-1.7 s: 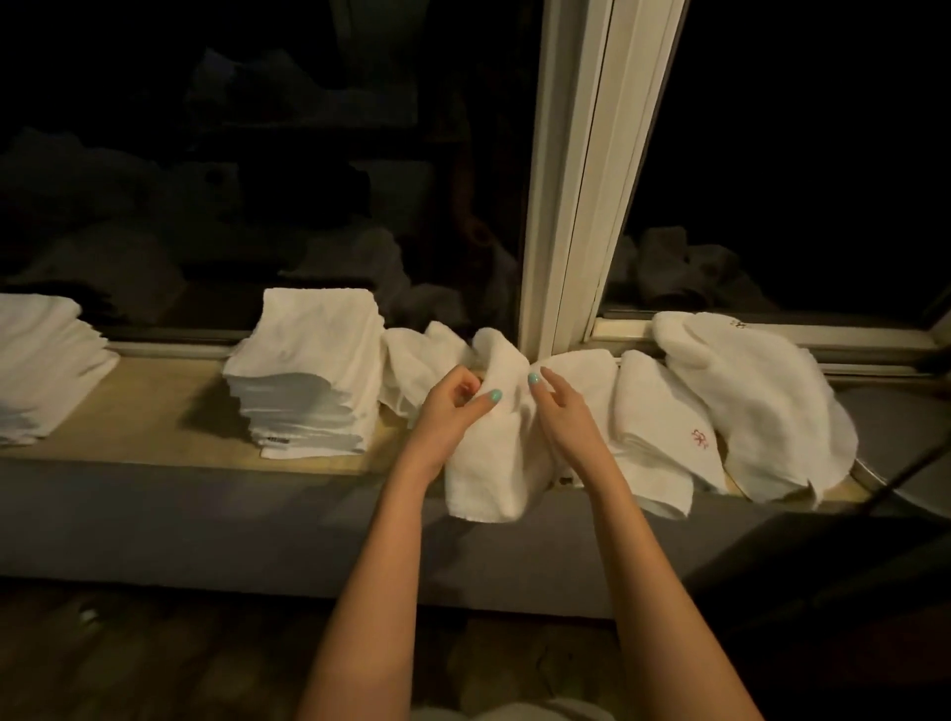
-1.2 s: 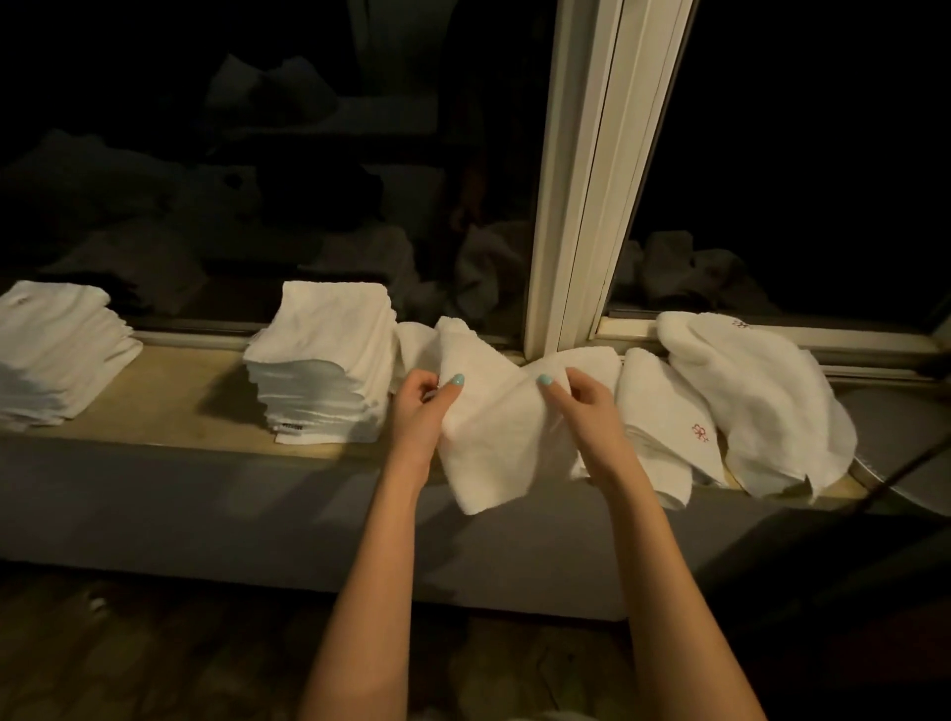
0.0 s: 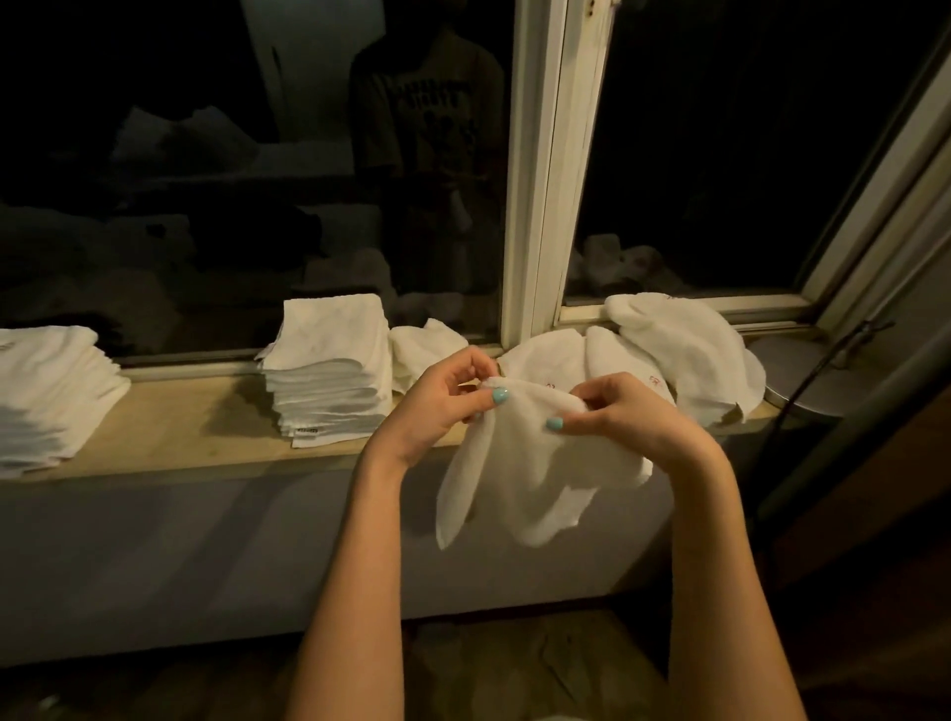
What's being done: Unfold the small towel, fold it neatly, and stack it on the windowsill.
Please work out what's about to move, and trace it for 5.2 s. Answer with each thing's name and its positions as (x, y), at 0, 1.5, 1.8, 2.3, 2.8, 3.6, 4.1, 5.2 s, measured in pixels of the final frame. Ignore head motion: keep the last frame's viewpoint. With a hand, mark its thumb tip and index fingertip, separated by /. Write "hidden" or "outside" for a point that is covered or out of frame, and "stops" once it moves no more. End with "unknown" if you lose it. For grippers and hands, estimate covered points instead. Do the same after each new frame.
small white towel with red flower and label: (528, 458) (555, 456) (546, 437) (533, 399) (542, 334) (545, 296) (540, 305) (558, 342)
left hand: (508, 387)/(502, 386) (519, 361)/(521, 386) (522, 359)/(511, 371) (510, 318)/(496, 327) (572, 264)/(566, 269) (468, 211)/(476, 208) (456, 246)/(460, 240) (458, 324)/(447, 317)
right hand: (545, 417)/(547, 413) (558, 382)/(563, 396) (566, 370)/(571, 381) (563, 316)/(578, 334) (565, 241)/(567, 268) (625, 272)/(607, 292) (617, 295)/(628, 310) (628, 292)/(637, 304)

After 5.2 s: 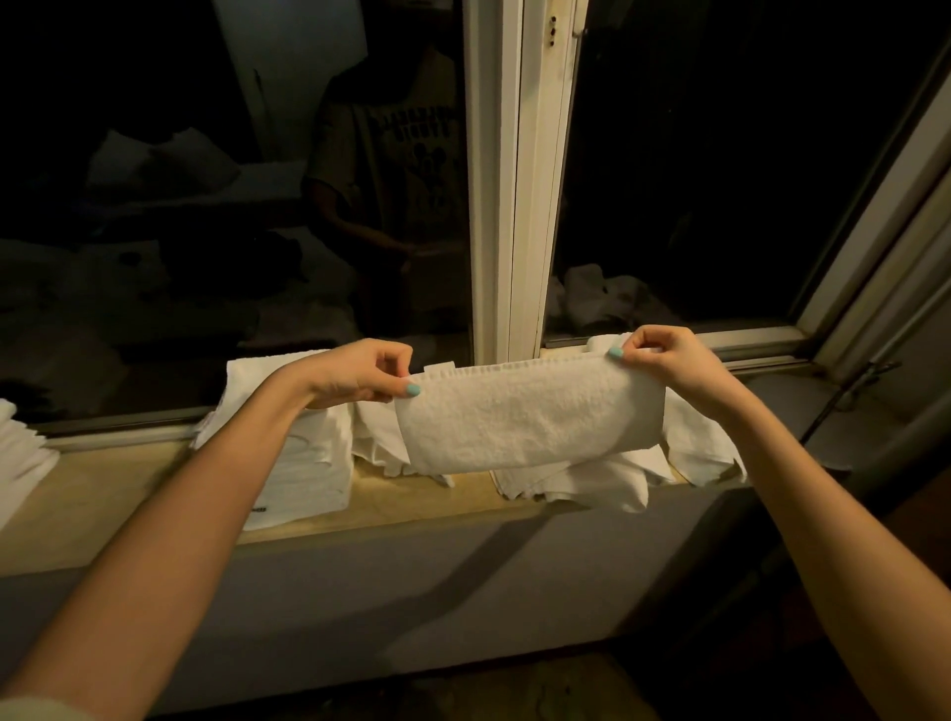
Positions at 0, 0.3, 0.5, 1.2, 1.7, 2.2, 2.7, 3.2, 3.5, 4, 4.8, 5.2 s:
small white towel with red flower and label: (530, 412) (514, 414) (520, 387) (542, 435) (543, 437) (537, 437) (549, 424) (478, 435) (477, 435) (476, 436) (569, 414) (595, 421)
left hand: (417, 394)/(402, 388) (409, 378)/(416, 369) (423, 342)/(418, 344) (445, 452)/(431, 442) (456, 422)/(443, 439) (453, 415)/(440, 417) (462, 416)/(472, 401) (445, 392)/(463, 386) (446, 385)/(456, 391) (441, 396)/(442, 399) (541, 372)/(528, 367) (580, 408)/(575, 386)
right hand: (608, 352)/(619, 364) (614, 392)/(609, 391) (625, 348)/(624, 346) (637, 410)/(626, 415) (612, 410)/(600, 384) (597, 415)/(593, 389) (613, 396)/(615, 352) (476, 416)/(473, 364) (463, 398)/(460, 368) (496, 386)/(508, 398) (592, 381)/(580, 357) (614, 394)/(600, 383)

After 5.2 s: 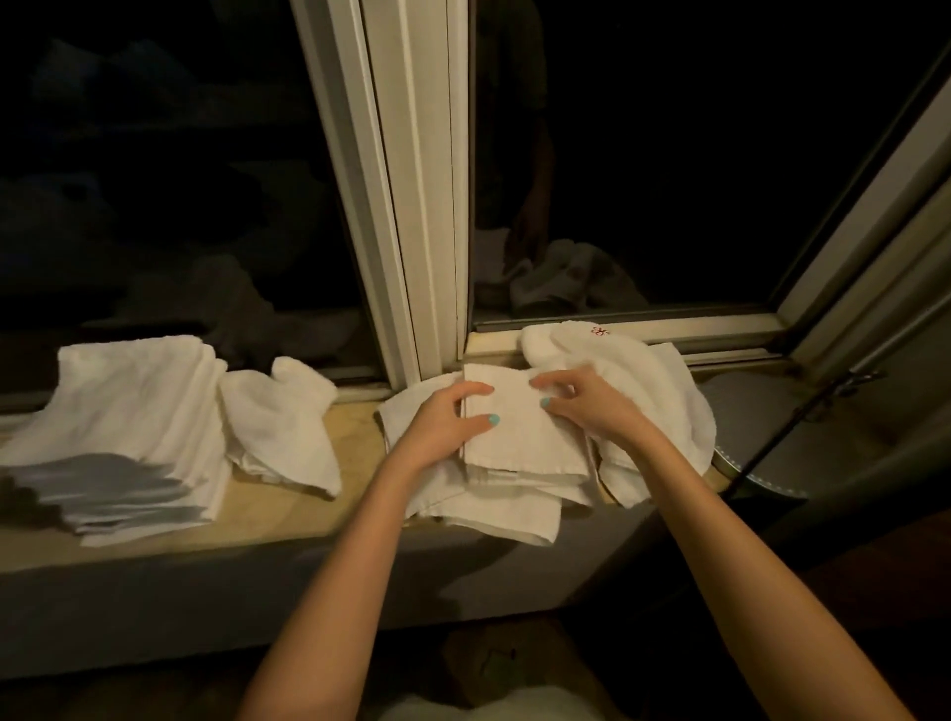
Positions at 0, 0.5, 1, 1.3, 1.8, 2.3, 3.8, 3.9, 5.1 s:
small white towel with purple flower: (282, 425) (282, 425) (291, 410) (290, 413) (300, 395) (333, 385) (345, 339) (342, 338) (582, 167)
left hand: (494, 416)/(494, 387) (300, 395)/(301, 376) (262, 465)/(286, 429) (275, 457)/(290, 440) (274, 302)/(269, 311) (291, 214)/(285, 237) (287, 185)/(282, 193) (292, 176)/(287, 183) outside
right hand: (541, 398)/(527, 383) (419, 380)/(409, 371) (294, 492)/(303, 463) (315, 453)/(315, 449) (355, 297)/(357, 296) (418, 289)/(404, 290) (441, 234)/(458, 248) (440, 234)/(452, 247) outside

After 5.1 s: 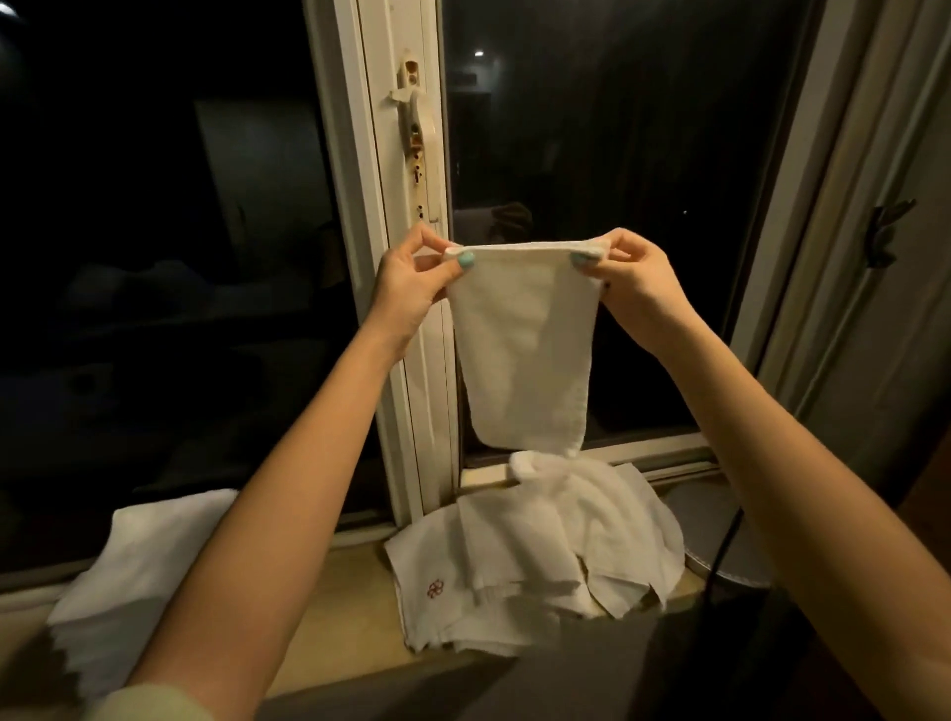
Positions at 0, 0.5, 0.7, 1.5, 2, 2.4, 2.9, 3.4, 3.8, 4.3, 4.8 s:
small white towel with purple flower: (528, 346) (537, 546) (535, 549) (520, 533) (522, 533) (516, 531) (516, 523) (513, 541) stops
small white towel with stitched hem: (612, 523) (612, 523) (612, 523) (612, 523) (612, 523) (612, 523) (612, 523) (623, 521) (664, 455) (636, 426) (571, 417)
left hand: (469, 255)/(454, 257) (494, 522)/(484, 519) (492, 517)/(488, 516) (485, 470)/(478, 481) (504, 484)/(497, 454) (478, 499)/(492, 485) (491, 508)/(478, 484) (572, 460)/(564, 439) (601, 412)/(603, 411) (594, 342)/(601, 340) (569, 329)/(573, 314)
right hand: (567, 262)/(583, 263) (591, 544)/(596, 533) (582, 529)/(581, 526) (543, 475)/(550, 478) (540, 474)/(548, 479) (524, 467)/(521, 465) (554, 466)/(543, 460) (613, 482)/(616, 484) (649, 397)/(648, 400) (628, 379)/(628, 374) (560, 380)/(575, 379)

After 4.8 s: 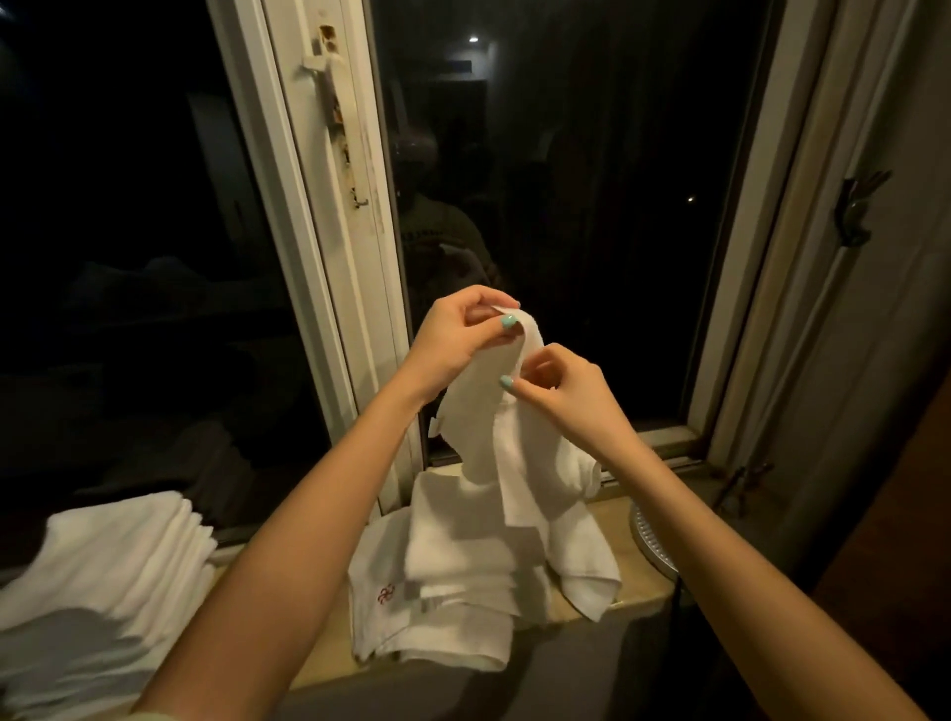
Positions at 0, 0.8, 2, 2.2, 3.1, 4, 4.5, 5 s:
small white towel with stitched hem: (513, 416) (477, 410) (492, 417) (475, 421) (471, 402) (498, 567) (485, 522) (488, 523)
left hand: (509, 320)/(514, 305) (412, 267)/(414, 267) (465, 322)/(462, 317) (442, 324)/(440, 324) (411, 267)/(410, 258) (451, 546)/(454, 538) (433, 467)/(437, 463) (453, 491)/(441, 499)
right hand: (501, 376)/(521, 375) (509, 320)/(517, 336) (468, 307)/(480, 324) (468, 308)/(488, 322) (487, 299)/(488, 297) (539, 584)/(541, 555) (506, 470)/(510, 473) (512, 486)/(530, 489)

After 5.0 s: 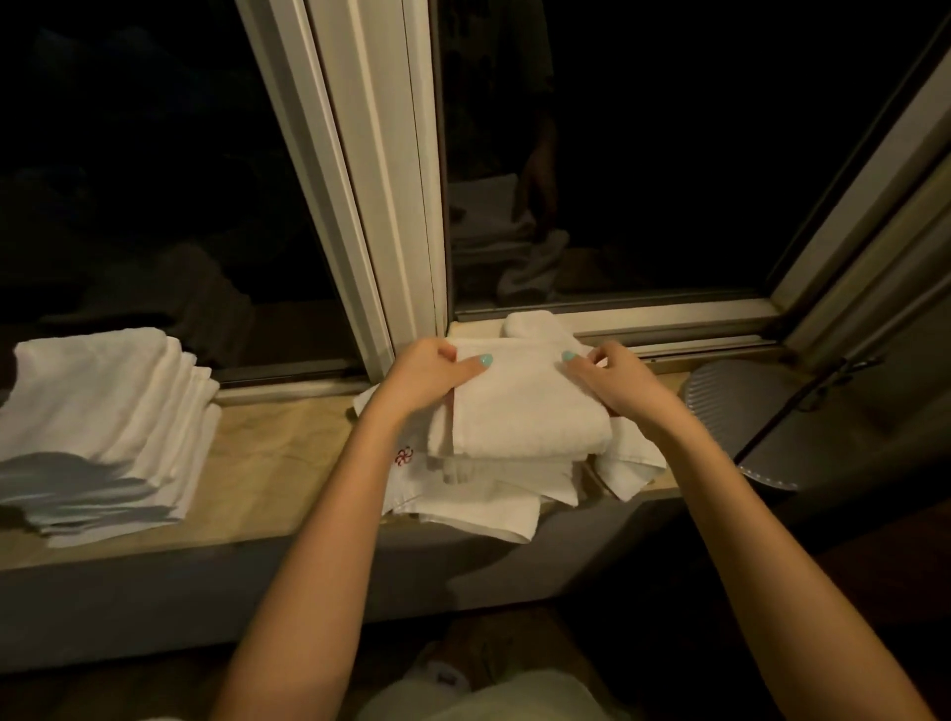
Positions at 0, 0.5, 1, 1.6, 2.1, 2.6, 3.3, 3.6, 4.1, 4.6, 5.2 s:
small white towel with stitched hem: (528, 398) (505, 383) (508, 395) stops
small white towel with embroidered emblem: (624, 452) (624, 452) (607, 424) (694, 307) (689, 239) (607, 218) (514, 236) (499, 229) (545, 238) (547, 255) (523, 224)
left hand: (487, 357)/(472, 365) (473, 349)/(443, 312) (610, 357)/(624, 332) (712, 243)/(710, 250) (732, 73)/(715, 101) (668, 61)/(654, 76) outside outside outside outside/(499, 21) outside
right hand: (559, 357)/(579, 362) (569, 330)/(580, 331) (628, 424)/(634, 427) (796, 222)/(788, 209) (774, 28)/(754, 51) outside/(670, 26) (657, 87)/(627, 101) (536, 84)/(610, 179) (596, 20)/(614, 91) (619, 89)/(613, 68) (655, 23)/(656, 57)

